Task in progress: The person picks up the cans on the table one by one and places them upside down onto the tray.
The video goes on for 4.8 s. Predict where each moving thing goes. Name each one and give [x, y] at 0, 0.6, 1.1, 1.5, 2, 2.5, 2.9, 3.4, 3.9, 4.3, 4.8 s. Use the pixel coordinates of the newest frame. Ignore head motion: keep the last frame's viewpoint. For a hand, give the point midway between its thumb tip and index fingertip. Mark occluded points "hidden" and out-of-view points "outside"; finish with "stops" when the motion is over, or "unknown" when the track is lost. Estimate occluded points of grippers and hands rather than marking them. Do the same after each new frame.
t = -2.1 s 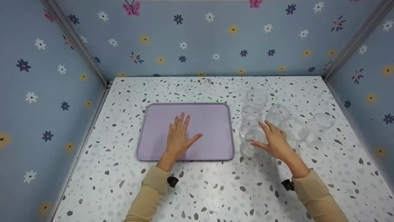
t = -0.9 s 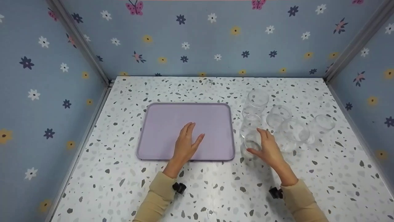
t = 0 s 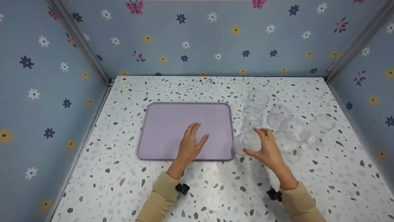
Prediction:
short clear plastic jar: [247, 142] [234, 136] [226, 135] [222, 135] [222, 134] [220, 134] [215, 133] [206, 131] [199, 128] [194, 127] [185, 123]
left hand: [200, 127] [204, 127] [206, 127] [205, 125] [208, 126] [206, 126] [203, 124] [199, 122] [193, 120] [188, 119] [180, 113]
right hand: [244, 136] [237, 132] [232, 130] [230, 129] [229, 127] [226, 126] [227, 125] [235, 119] [241, 115] stops

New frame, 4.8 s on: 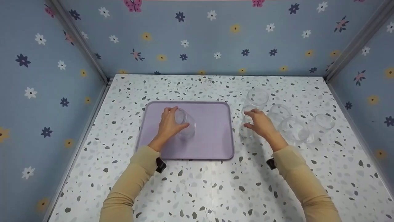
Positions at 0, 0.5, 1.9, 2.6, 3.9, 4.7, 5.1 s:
short clear plastic jar: [183, 123] [176, 119] [158, 111] stops
slim clear plastic jar: [249, 125] [249, 125] [249, 125] [249, 125] [249, 125] [244, 123] [238, 120]
left hand: [179, 113] [172, 108] [157, 101] [157, 98] [162, 96] [172, 94] [180, 96]
right hand: [240, 116] [240, 116] [240, 116] [240, 115] [240, 116] [237, 112] [235, 109]

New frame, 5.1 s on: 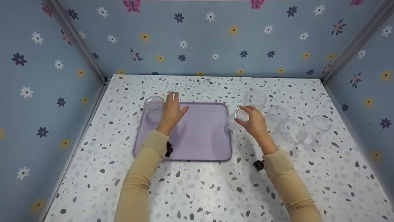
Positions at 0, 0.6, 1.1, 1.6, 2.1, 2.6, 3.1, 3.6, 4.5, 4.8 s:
slim clear plastic jar: [236, 121] [225, 118] [220, 114] [217, 116] [215, 119] [214, 120] [214, 120] [211, 118] [199, 116] [195, 114]
left hand: [178, 97] [187, 101] [193, 103] [199, 106] [202, 110] [202, 110] [202, 110] [200, 109] [191, 103] [190, 102]
right hand: [233, 110] [228, 106] [226, 106] [225, 108] [224, 110] [223, 111] [223, 110] [226, 106] [235, 94] [236, 92]

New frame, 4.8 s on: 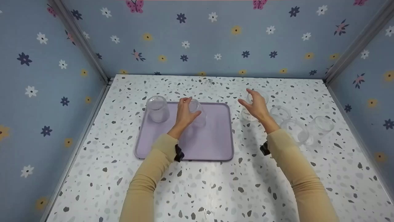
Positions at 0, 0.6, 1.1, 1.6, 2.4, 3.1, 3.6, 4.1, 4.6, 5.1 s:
slim clear plastic jar: [197, 113] [192, 110] [190, 110] stops
tall clear plastic jar: [255, 105] [255, 105] [255, 105] [255, 105] [255, 105] [254, 105] [252, 104] [247, 102] [243, 99] [239, 98]

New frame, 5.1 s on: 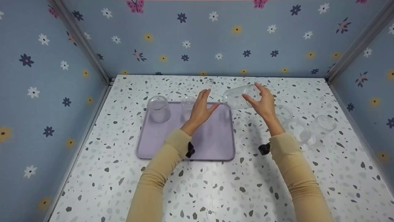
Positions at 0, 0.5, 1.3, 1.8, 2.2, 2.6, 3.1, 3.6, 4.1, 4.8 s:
tall clear plastic jar: [240, 97] [236, 100] [233, 107] [232, 110] [233, 114] [232, 115] [227, 113] [224, 112] [221, 110] [218, 109]
left hand: [210, 93] [214, 95] [215, 98] [216, 101] [217, 105] [217, 105] [217, 103] [217, 101] [217, 98] [218, 97]
right hand: [245, 87] [245, 90] [245, 97] [245, 100] [245, 104] [248, 107] [252, 116] [258, 119] [268, 120] [278, 120]

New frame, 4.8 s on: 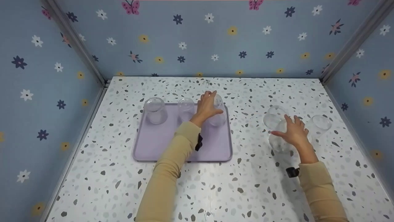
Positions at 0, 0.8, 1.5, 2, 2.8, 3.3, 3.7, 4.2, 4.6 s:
large wide clear plastic jar: [288, 137] [288, 137] [288, 137] [288, 137] [287, 137] [283, 136] [276, 133] [265, 132] [256, 131]
right hand: [274, 121] [277, 122] [277, 122] [277, 122] [277, 122] [275, 122] [272, 121] [266, 118] [262, 118]

